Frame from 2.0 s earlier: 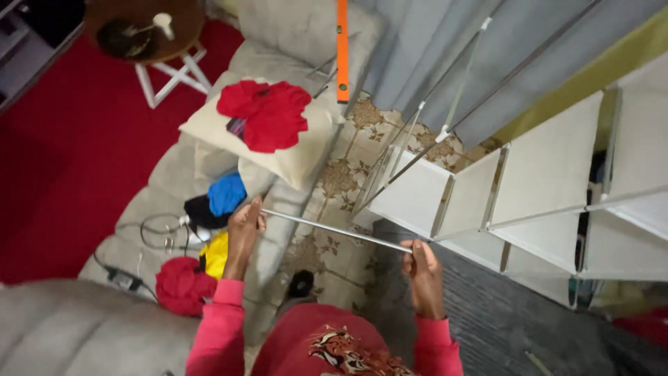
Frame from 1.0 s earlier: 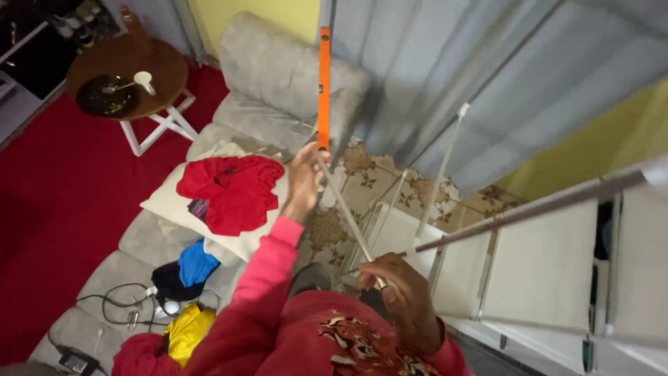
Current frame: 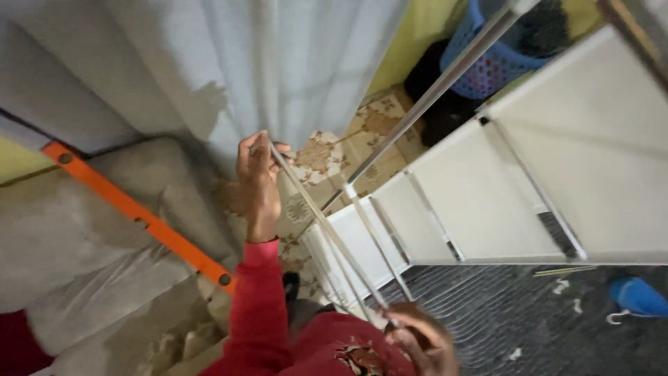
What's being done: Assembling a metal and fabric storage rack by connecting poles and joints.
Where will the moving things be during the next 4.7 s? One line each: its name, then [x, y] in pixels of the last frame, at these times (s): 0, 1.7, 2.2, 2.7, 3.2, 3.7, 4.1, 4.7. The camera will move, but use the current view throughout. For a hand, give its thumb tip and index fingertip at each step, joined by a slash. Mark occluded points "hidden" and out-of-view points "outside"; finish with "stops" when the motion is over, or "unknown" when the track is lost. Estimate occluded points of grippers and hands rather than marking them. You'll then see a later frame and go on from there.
silver metal pole: [326, 226] [343, 142] [359, 154] [383, 146] [383, 122] [410, 98] [467, 100] [523, 83]
left hand: [265, 143]/[266, 134] [403, 70]/[416, 77] [404, 85]/[417, 96] [428, 74]/[439, 87] [409, 54]/[411, 73] [425, 32]/[432, 48] [513, 25]/[518, 39] [610, 11]/[608, 31]
right hand: [398, 327]/[390, 313] [302, 214]/[290, 208] [309, 224]/[311, 217] [332, 212]/[338, 212] [363, 193]/[363, 192] [394, 145]/[402, 148] [424, 163]/[432, 166] [456, 136]/[464, 145]

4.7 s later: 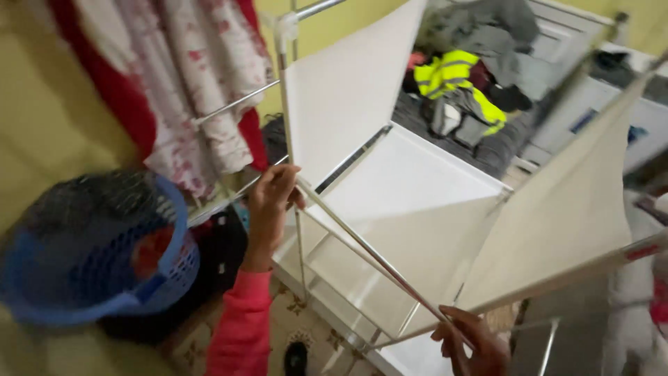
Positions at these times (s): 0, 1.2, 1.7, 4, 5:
silver metal pole: [376, 256] [380, 205] [365, 155] [426, 107] [380, 104]
left hand: [291, 173]/[299, 171] [279, 149]/[291, 148] [274, 108]/[286, 104] [280, 35]/[291, 49] [316, 118]/[327, 83]
right hand: [447, 321]/[446, 307] [457, 246]/[473, 233] [406, 183]/[423, 176] [544, 194]/[538, 193] [568, 208]/[590, 202]

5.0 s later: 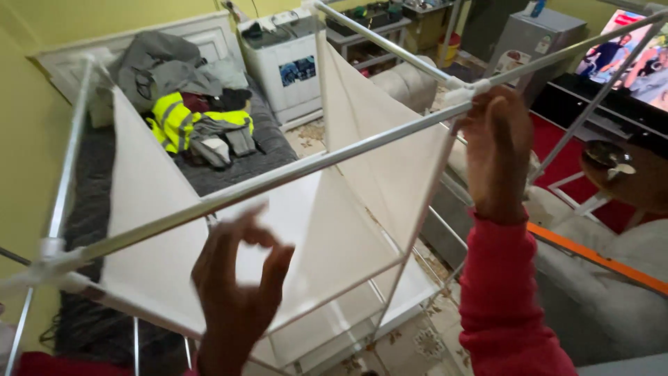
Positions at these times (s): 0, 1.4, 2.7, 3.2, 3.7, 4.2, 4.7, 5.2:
left hand: [288, 242]/[260, 207] [267, 187]/[266, 172] [262, 189]/[262, 174] [260, 187]/[259, 173] [264, 185]/[265, 171] [268, 187]/[268, 172] [272, 185]/[270, 168] [283, 179]/[283, 163]
right hand: [506, 109]/[488, 97] [485, 98]/[466, 88] [500, 88]/[466, 97] [500, 91]/[469, 97] [499, 89]/[466, 96] [500, 88]/[467, 95] [502, 90]/[467, 95] [485, 89]/[458, 96]

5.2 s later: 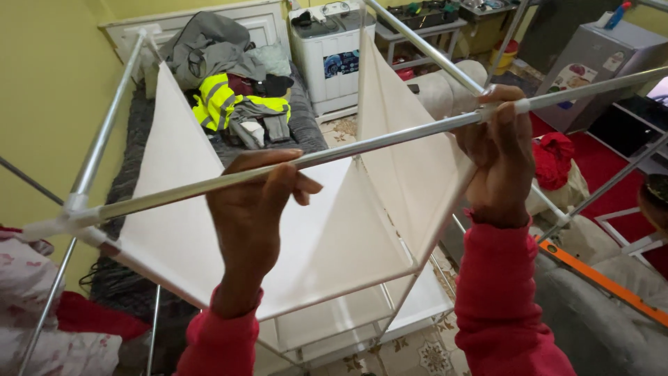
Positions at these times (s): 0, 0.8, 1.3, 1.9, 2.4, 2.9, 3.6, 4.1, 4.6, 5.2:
silver metal pole: [308, 161] [324, 133] [314, 147] [357, 152] [355, 157] [314, 159] [335, 167] [351, 173] stops
left hand: [289, 169]/[293, 154] [117, 290]/[123, 272] [173, 221]/[169, 203] [176, 227]/[188, 226] [169, 228]/[188, 227] [227, 215]/[230, 195] [241, 253]/[202, 194] outside outside/[323, 351] [487, 375]/[476, 337]
right hand: [515, 107]/[485, 111] [306, 233]/[310, 212] [198, 207]/[202, 153] [158, 218]/[154, 201] [149, 226]/[145, 228] [220, 184]/[211, 150] [296, 191]/[285, 163] [322, 309]/[356, 266] [340, 347]/[356, 302] outside

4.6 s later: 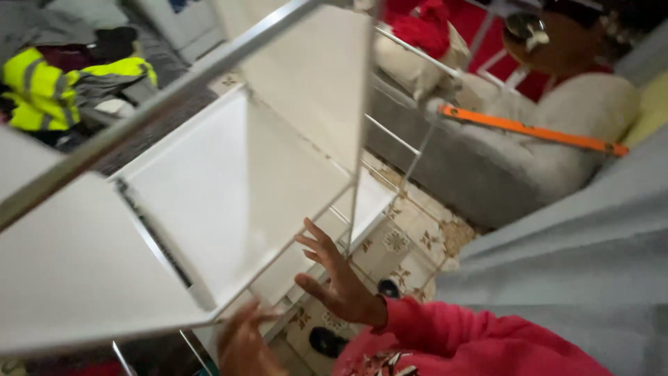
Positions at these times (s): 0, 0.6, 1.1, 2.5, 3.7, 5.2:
left hand: [306, 332]/[285, 291] [430, 225]/[411, 202] [490, 134]/[493, 118] [445, 20]/[432, 10] [363, 37]/[350, 39] outside
right hand: [300, 278]/[298, 232] [581, 164]/[582, 129] [551, 106]/[568, 95] outside [311, 24]/[302, 26] [394, 47]/[392, 58]

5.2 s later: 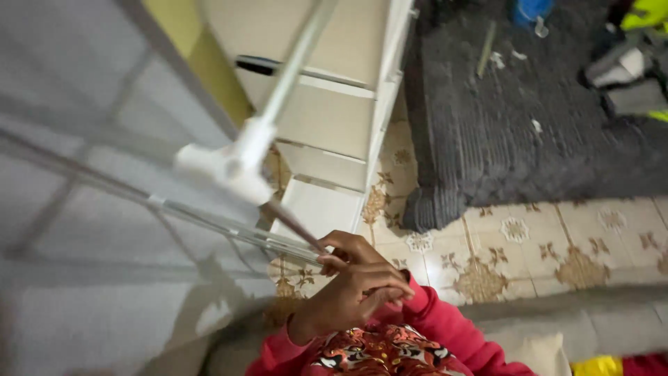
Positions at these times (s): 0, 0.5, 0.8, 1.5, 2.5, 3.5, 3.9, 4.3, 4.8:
left hand: [398, 299]/[409, 295] [393, 271]/[400, 268] [399, 273]/[402, 274] [464, 204]/[442, 164] [563, 167]/[548, 151] outside [622, 86]/[576, 93] [613, 62]/[569, 74] [599, 57]/[577, 64]
right hand: [321, 261]/[316, 250] [374, 264]/[376, 237] [414, 254]/[409, 244] [550, 258]/[542, 245] outside outside outside outside outside

